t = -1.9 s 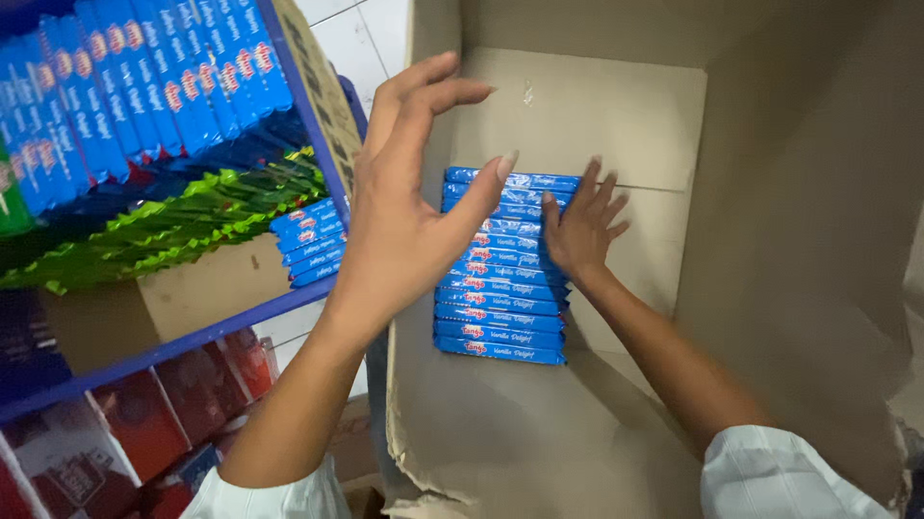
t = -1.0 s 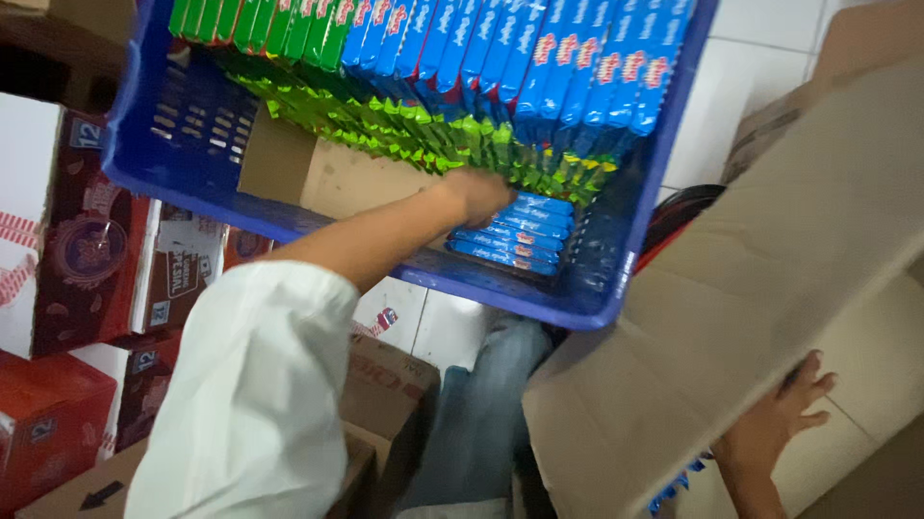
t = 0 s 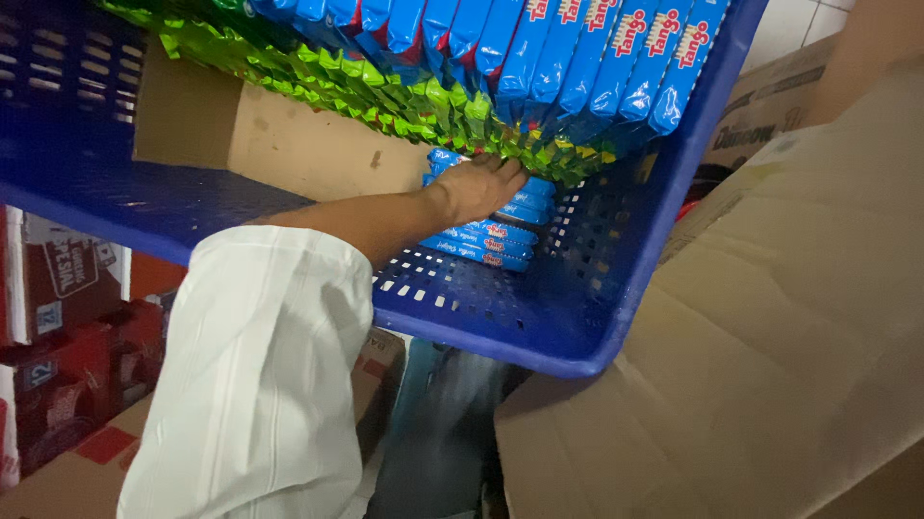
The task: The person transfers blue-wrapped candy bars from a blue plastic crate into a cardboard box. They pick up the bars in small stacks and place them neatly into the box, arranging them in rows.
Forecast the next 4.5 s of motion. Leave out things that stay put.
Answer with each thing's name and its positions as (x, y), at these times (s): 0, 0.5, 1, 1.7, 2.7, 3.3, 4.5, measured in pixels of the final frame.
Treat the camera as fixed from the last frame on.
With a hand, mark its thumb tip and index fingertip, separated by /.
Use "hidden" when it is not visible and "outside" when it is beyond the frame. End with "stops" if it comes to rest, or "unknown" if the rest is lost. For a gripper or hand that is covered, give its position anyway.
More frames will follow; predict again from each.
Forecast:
stack of blue Tango wafer bars: (497, 193) (495, 203) (507, 327) outside outside outside outside
left hand: (495, 208)/(518, 181) (478, 239)/(545, 178) (488, 327)/(548, 189) outside outside outside/(815, 488) outside
right hand: (694, 493)/(733, 472) (683, 412)/(724, 397) (719, 440)/(744, 401) outside outside outside outside

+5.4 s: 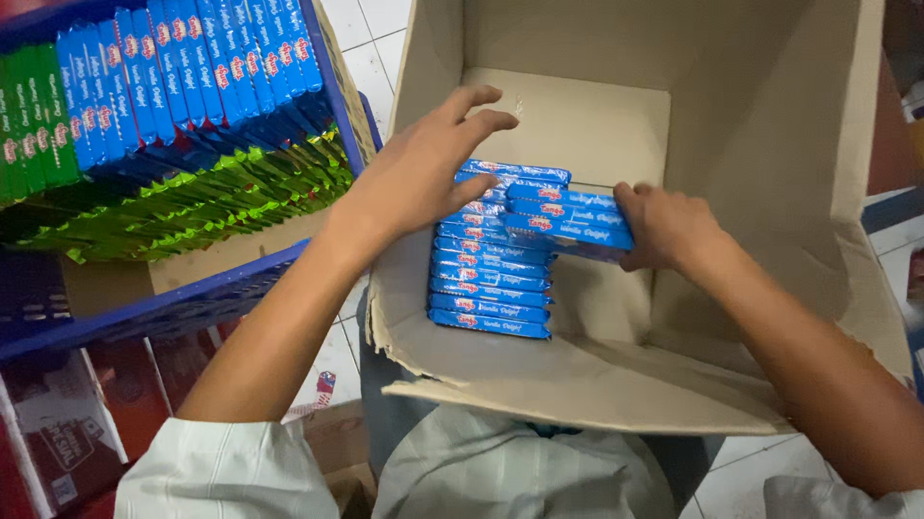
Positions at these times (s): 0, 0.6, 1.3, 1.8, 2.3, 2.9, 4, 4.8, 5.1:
stack of blue Tango wafer bars: (567, 221) (547, 116) (500, 146) stops
stack of blue Tango wafer bars: hidden (322, 235) (322, 235) (322, 235) (322, 235) (322, 235) (356, 255) (229, 133) (467, 149)
left hand: (495, 193)/(517, 131) (460, 89)/(465, 51) (457, 83)/(461, 45) (445, 85)/(458, 70) (470, 111)/(471, 119) (226, 228)/(215, 206) (342, 284)/(342, 246) (213, 225)/(165, 123) (412, 247)/(381, 107)
right hand: (619, 273)/(621, 213) (597, 158)/(587, 96) (509, 151)/(527, 132) (469, 166)/(497, 112) (465, 177)/(489, 121) (545, 253)/(539, 206) (740, 305)/(723, 249) (624, 264)/(606, 213) (647, 267)/(631, 213)

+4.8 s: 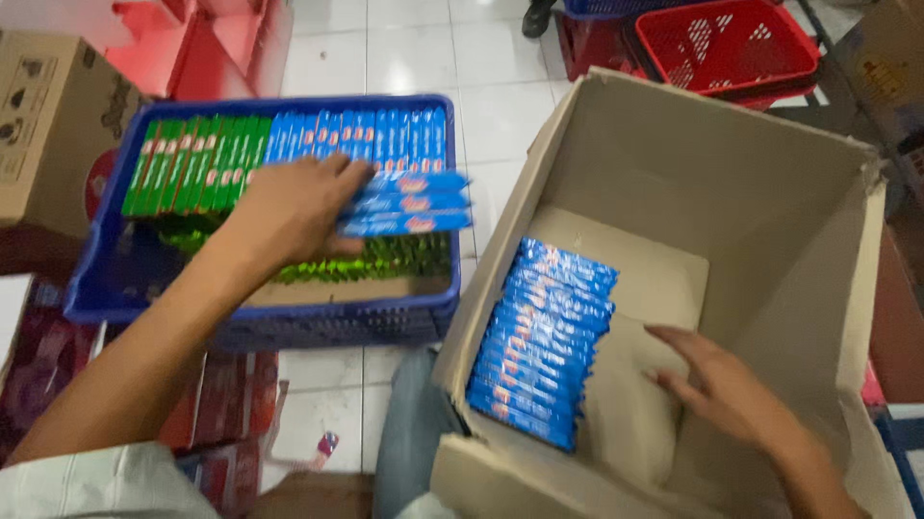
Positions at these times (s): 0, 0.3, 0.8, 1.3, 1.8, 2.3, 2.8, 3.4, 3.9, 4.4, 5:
stack of blue Tango wafer bars: (401, 203) (574, 252) (678, 289) (687, 295) (636, 240) (577, 229) stops
left hand: (359, 259)/(364, 188) (513, 308)/(533, 215) (670, 323)/(624, 269) (715, 385)/(665, 306) (550, 338)/(562, 305) (565, 380)/(575, 340) (565, 377)/(574, 343) (567, 370)/(576, 338) (573, 361)/(576, 328) (579, 358)/(588, 325) (583, 358)/(590, 326)
right hand: (658, 381)/(648, 336) (681, 379)/(672, 336) (738, 359)/(726, 330) (658, 283)/(700, 275) (621, 243)/(630, 215) (568, 229)/(560, 224) (593, 205)/(591, 212) (564, 212)/(562, 219) (611, 235)/(626, 241) (612, 252)/(627, 249) (544, 285)/(568, 254)

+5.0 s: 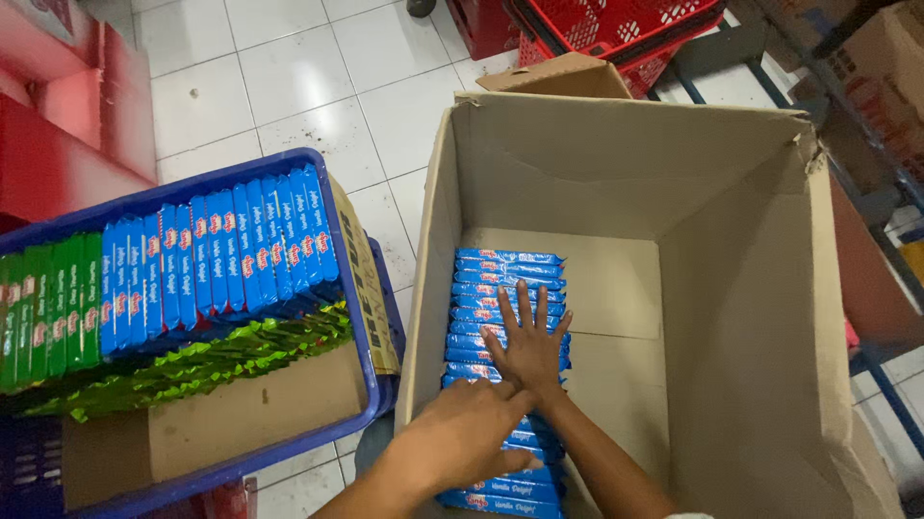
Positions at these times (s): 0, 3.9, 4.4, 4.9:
stack of blue Tango wafer bars: (303, 231) (266, 231) (253, 314) (609, 419)
left hand: (534, 467)/(536, 409) (316, 258)/(246, 213) (175, 325)/outside (582, 410)/(518, 291)

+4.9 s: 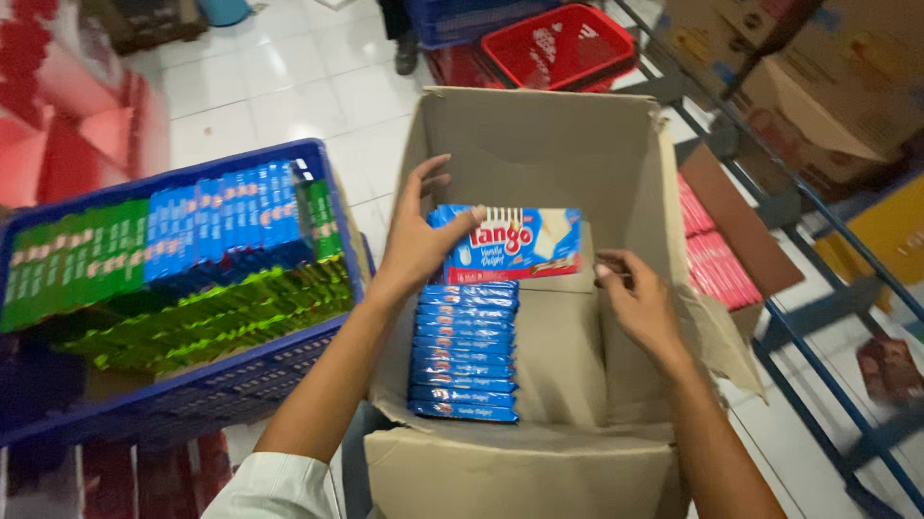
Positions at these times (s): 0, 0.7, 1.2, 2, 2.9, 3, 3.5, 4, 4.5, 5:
stack of blue Tango wafer bars: (508, 244) (566, 281) (577, 294) (553, 286) (548, 274) (545, 266) (537, 290) (541, 245) (493, 189) (469, 203)
left hand: (488, 229)/(450, 163) (570, 383)/(616, 434) (504, 356)/(511, 314) (531, 328)/(520, 260) (494, 319)/(518, 237) (497, 316)/(505, 224) (526, 369)/(523, 306) (449, 330)/(460, 289) (462, 354)/(468, 295) (486, 352)/(486, 310)
right hand: (602, 274)/(600, 261) (557, 284)/(579, 273) (574, 333)/(569, 271) (556, 312)/(529, 290) (566, 319)/(591, 251) (568, 309)/(615, 242) (538, 323)/(565, 274) (563, 293)/(562, 234) (500, 223)/(493, 183) (463, 234)/(469, 204)

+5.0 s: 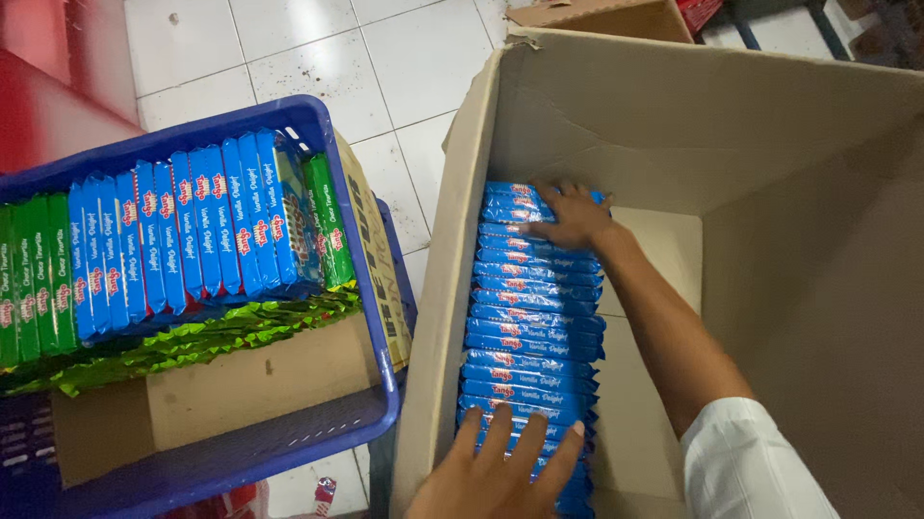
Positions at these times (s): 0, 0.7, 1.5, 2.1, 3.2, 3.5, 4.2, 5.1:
stack of blue Tango wafer bars: (541, 205) (558, 224) stops
stack of blue Tango wafer bars: (257, 211) (257, 211) (257, 211) (270, 203) (279, 195) (299, 254) (521, 438) (635, 459)
left hand: (578, 514)/(579, 438) outside/(572, 424) (346, 297)/(314, 262) (345, 251)/(289, 214) (333, 259)/(284, 209) (317, 268)/(257, 229) outside/(356, 329) (573, 426)/(571, 365)
right hand: (523, 238)/(532, 187) (502, 237)/(527, 195) (538, 409)/(535, 351) (559, 406)/(544, 361) (540, 422)/(532, 364) (568, 416)/(555, 365) (692, 471)/(666, 383) (594, 485)/(577, 375)

